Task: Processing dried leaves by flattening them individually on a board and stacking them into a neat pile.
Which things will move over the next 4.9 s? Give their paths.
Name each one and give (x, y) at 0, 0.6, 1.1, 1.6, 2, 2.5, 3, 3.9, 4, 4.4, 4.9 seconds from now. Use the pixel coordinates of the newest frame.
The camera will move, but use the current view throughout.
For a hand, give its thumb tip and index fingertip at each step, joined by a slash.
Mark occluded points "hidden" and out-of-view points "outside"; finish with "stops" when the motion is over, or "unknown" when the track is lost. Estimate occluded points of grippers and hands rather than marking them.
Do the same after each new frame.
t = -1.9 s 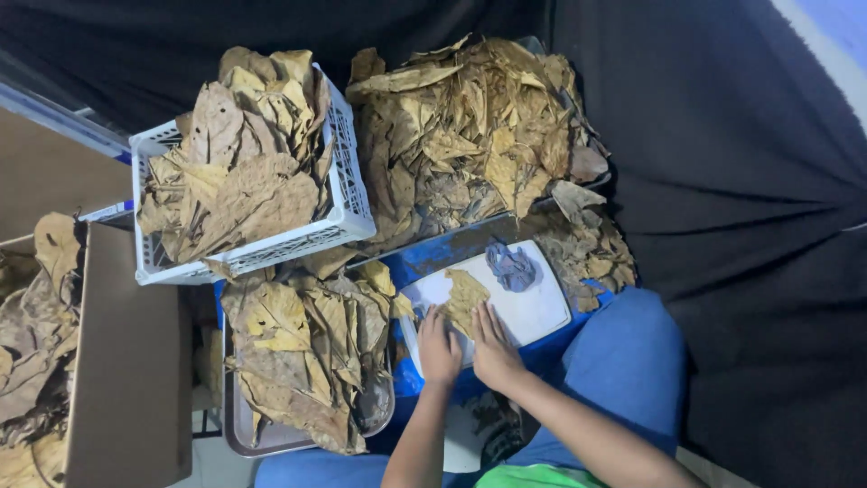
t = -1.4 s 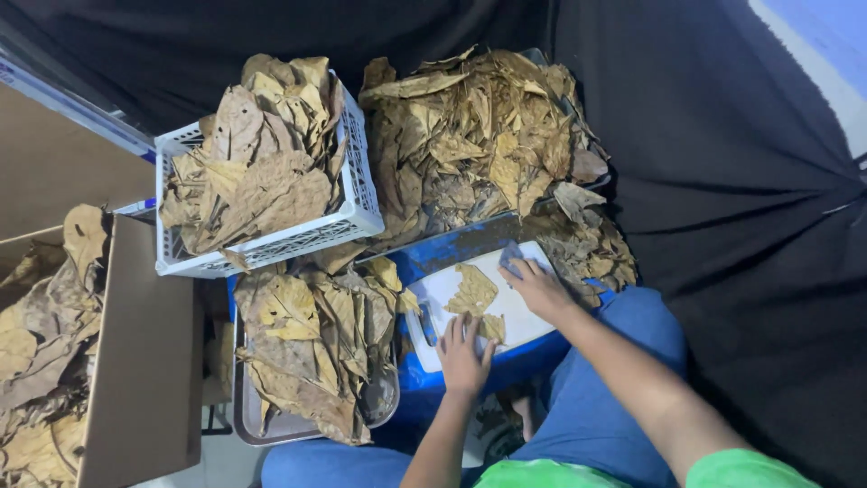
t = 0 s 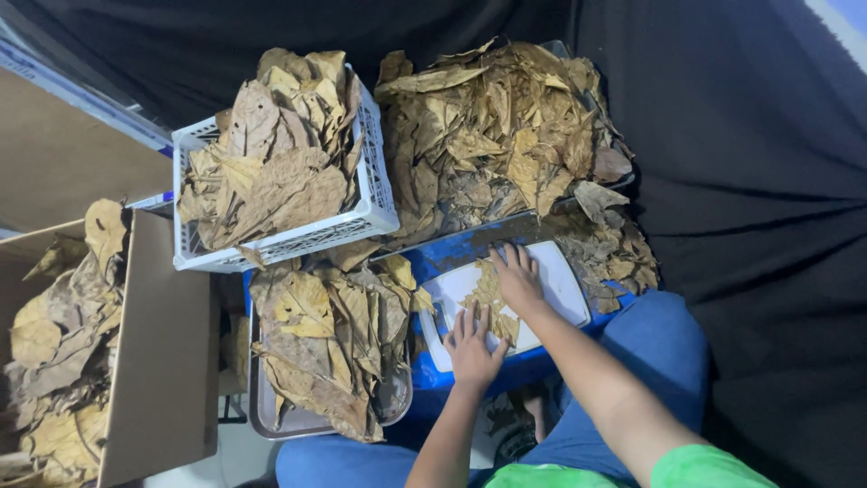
crumpled blue-grey cloth: (505, 258) (494, 304) (498, 279) (497, 258) (488, 297) (493, 279) (497, 263) (489, 290) (488, 284) (496, 263) (486, 289)
right hand: (502, 274)/(491, 251) (495, 329)/(483, 309) (501, 308)/(483, 281) (499, 277)/(484, 252) (487, 332)/(476, 312) (497, 307)/(483, 284) (500, 277)/(486, 259) (501, 320)/(482, 293) (499, 306)/(482, 288) (499, 282)/(484, 253) (493, 309)/(476, 293)

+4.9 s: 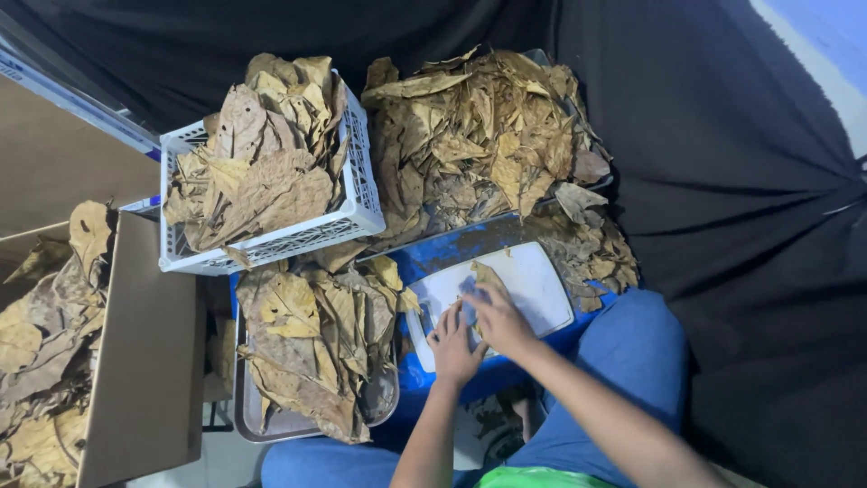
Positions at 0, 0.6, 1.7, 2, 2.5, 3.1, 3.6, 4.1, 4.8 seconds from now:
crumpled blue-grey cloth: (473, 291) (472, 292) (478, 308) (486, 299) (489, 272) (489, 301) (478, 330) (469, 336) (481, 295)
left hand: (489, 339)/(468, 308) (486, 341)/(467, 307) (479, 349)/(468, 305) (491, 348)/(469, 308) (490, 349)/(471, 309) (493, 347)/(474, 309) (475, 355)/(474, 314) (479, 353)/(471, 310) (495, 350)/(472, 316)
right hand: (480, 312)/(462, 296) (485, 314)/(470, 286) (482, 349)/(474, 320) (495, 329)/(477, 310) (492, 290)/(481, 269) (498, 320)/(485, 300) (499, 349)/(481, 315) (483, 347)/(456, 332) (478, 312)/(468, 292)

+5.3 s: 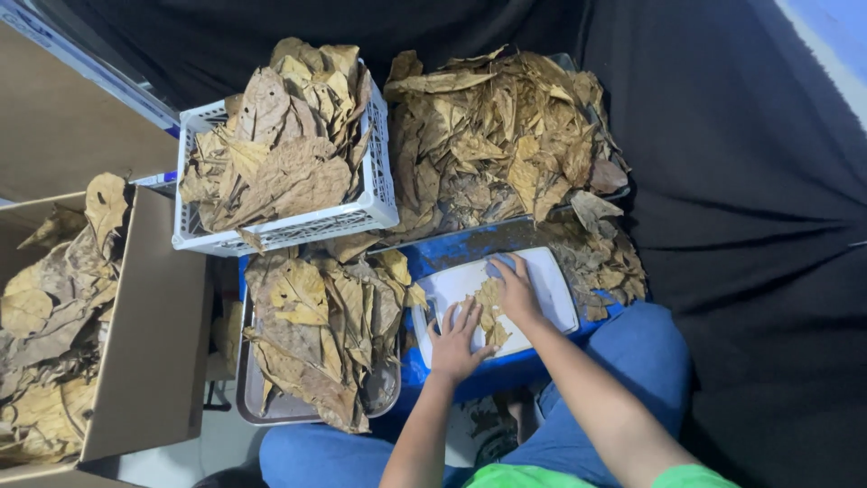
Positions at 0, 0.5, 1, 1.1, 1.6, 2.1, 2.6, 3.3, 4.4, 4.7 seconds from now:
crumpled blue-grey cloth: (501, 266) (477, 333) (484, 295) (487, 288) (501, 267) (482, 327) (470, 294) (479, 322) (490, 273) (479, 330)
left hand: (500, 348)/(479, 306) (487, 346)/(478, 304) (492, 345)/(475, 308) (497, 345)/(478, 304) (500, 345)/(471, 299) (483, 346)/(461, 294) (488, 349)/(457, 295) (481, 341)/(469, 313) (495, 346)/(462, 296) (478, 342)/(461, 295)
right hand: (497, 279)/(490, 261) (475, 350)/(465, 328) (487, 311)/(473, 293) (488, 302)/(474, 283) (500, 283)/(485, 267) (479, 338)/(469, 318) (476, 331)/(462, 293) (479, 337)/(466, 318) (486, 286)/(475, 273) (482, 346)/(467, 336)

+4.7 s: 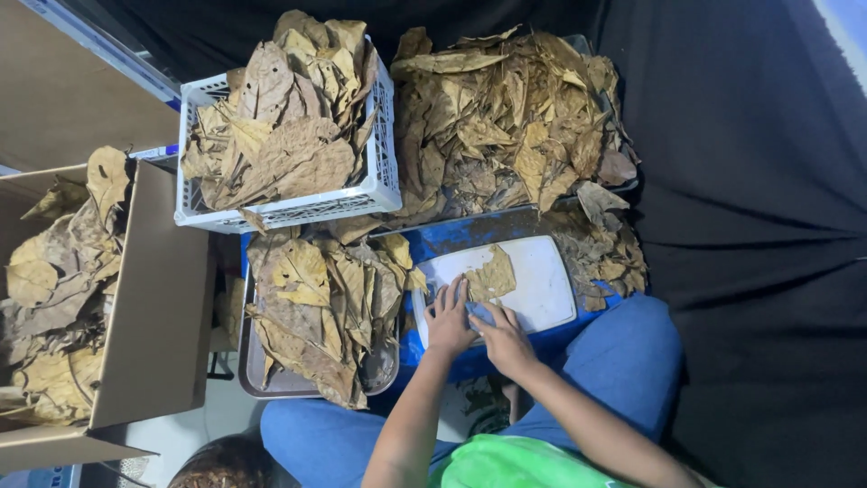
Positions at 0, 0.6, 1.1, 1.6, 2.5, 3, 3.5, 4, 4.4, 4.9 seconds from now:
crumpled blue-grey cloth: (481, 316) (471, 276) (491, 287) (505, 251) (486, 289) (522, 263) (522, 263) (511, 268) (539, 274) (486, 322)
torn yellow dried leaf: (489, 282) (494, 280) (486, 284) (482, 288) (490, 283) (483, 293) (478, 290) stops
left hand: (479, 328)/(465, 280) (482, 328)/(459, 277) (494, 329)/(476, 289) (497, 331)/(478, 286) (491, 334)/(471, 280) (493, 324)/(459, 296) (483, 318)/(469, 309) (486, 332)/(489, 316) (482, 327)/(478, 304) (471, 333)/(469, 302)
right hand: (483, 332)/(468, 321) (474, 299)/(460, 277) (486, 301)/(474, 285) (496, 262)/(491, 248) (488, 304)/(473, 291) (471, 294)/(456, 290) (490, 300)/(470, 292) (523, 292)/(503, 269) (539, 294)/(529, 265) (491, 339)/(474, 322)

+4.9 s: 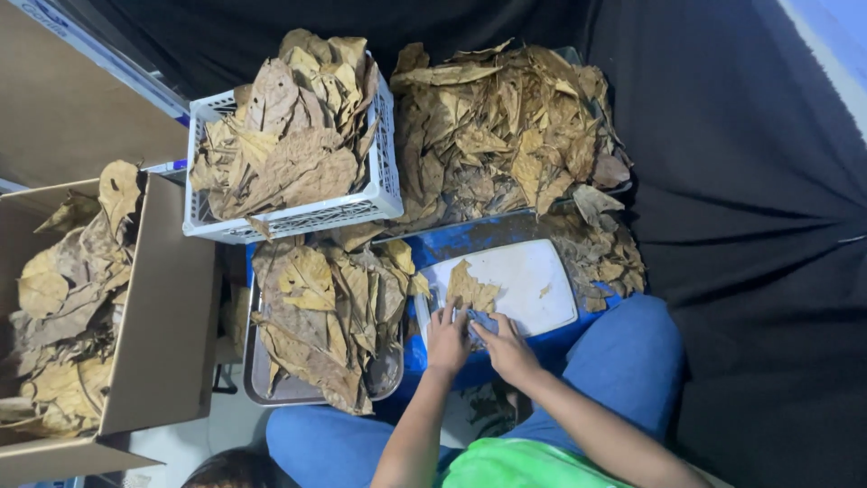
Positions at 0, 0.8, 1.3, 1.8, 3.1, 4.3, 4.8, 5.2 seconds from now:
crumpled blue-grey cloth: (484, 325) (500, 271) (484, 307) (467, 274) (486, 267) (481, 262) (474, 303) (467, 287)
torn yellow dried leaf: (470, 294) (470, 299) (477, 292) (476, 313) (478, 305) (477, 304) (482, 296) (479, 309)
left hand: (470, 338)/(467, 307) (478, 333)/(476, 306) (483, 336)/(474, 323) (487, 338)/(472, 303) (474, 335)/(484, 312) (476, 337)/(483, 313) (478, 335)/(476, 333) (476, 335)/(480, 317)
right hand: (489, 343)/(472, 327) (497, 287)/(490, 270) (489, 325)/(475, 307) (473, 290)/(457, 278) (485, 281)/(474, 267) (485, 277)/(469, 263) (478, 316)/(466, 299) (471, 294)/(459, 280)

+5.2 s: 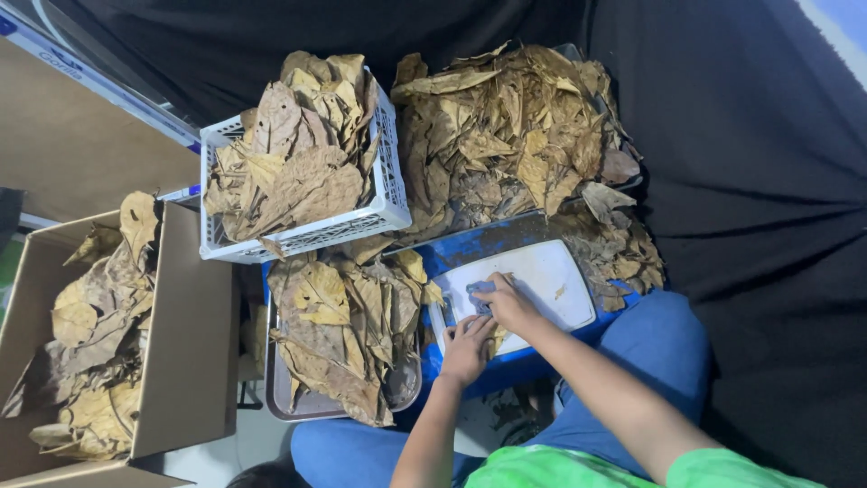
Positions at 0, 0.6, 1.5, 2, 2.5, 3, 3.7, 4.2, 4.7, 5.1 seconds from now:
crumpled blue-grey cloth: (481, 294) (497, 283) (499, 271) (498, 316) (515, 301) (533, 266) (483, 285) (491, 272) (485, 304) (494, 269)
torn yellow dried leaf: (494, 316) (493, 318) (492, 306) (494, 298) (494, 303) (497, 302) (494, 320) (494, 319) (491, 296) (497, 309)
left hand: (493, 342)/(497, 324) (502, 346)/(489, 314) (499, 340)/(491, 311) (498, 342)/(491, 309) (505, 341)/(491, 308) (504, 343)/(486, 309) (502, 347)/(487, 316) (501, 347)/(487, 314) (500, 346)/(483, 327) (505, 344)/(486, 310)
right hand: (486, 301)/(473, 287) (501, 292)/(486, 276) (502, 281)/(487, 263) (505, 330)/(487, 306) (517, 311)/(507, 290) (533, 276)/(524, 258) (488, 292)/(470, 279) (498, 282)/(479, 261) (490, 328)/(475, 298) (495, 278)/(486, 259)

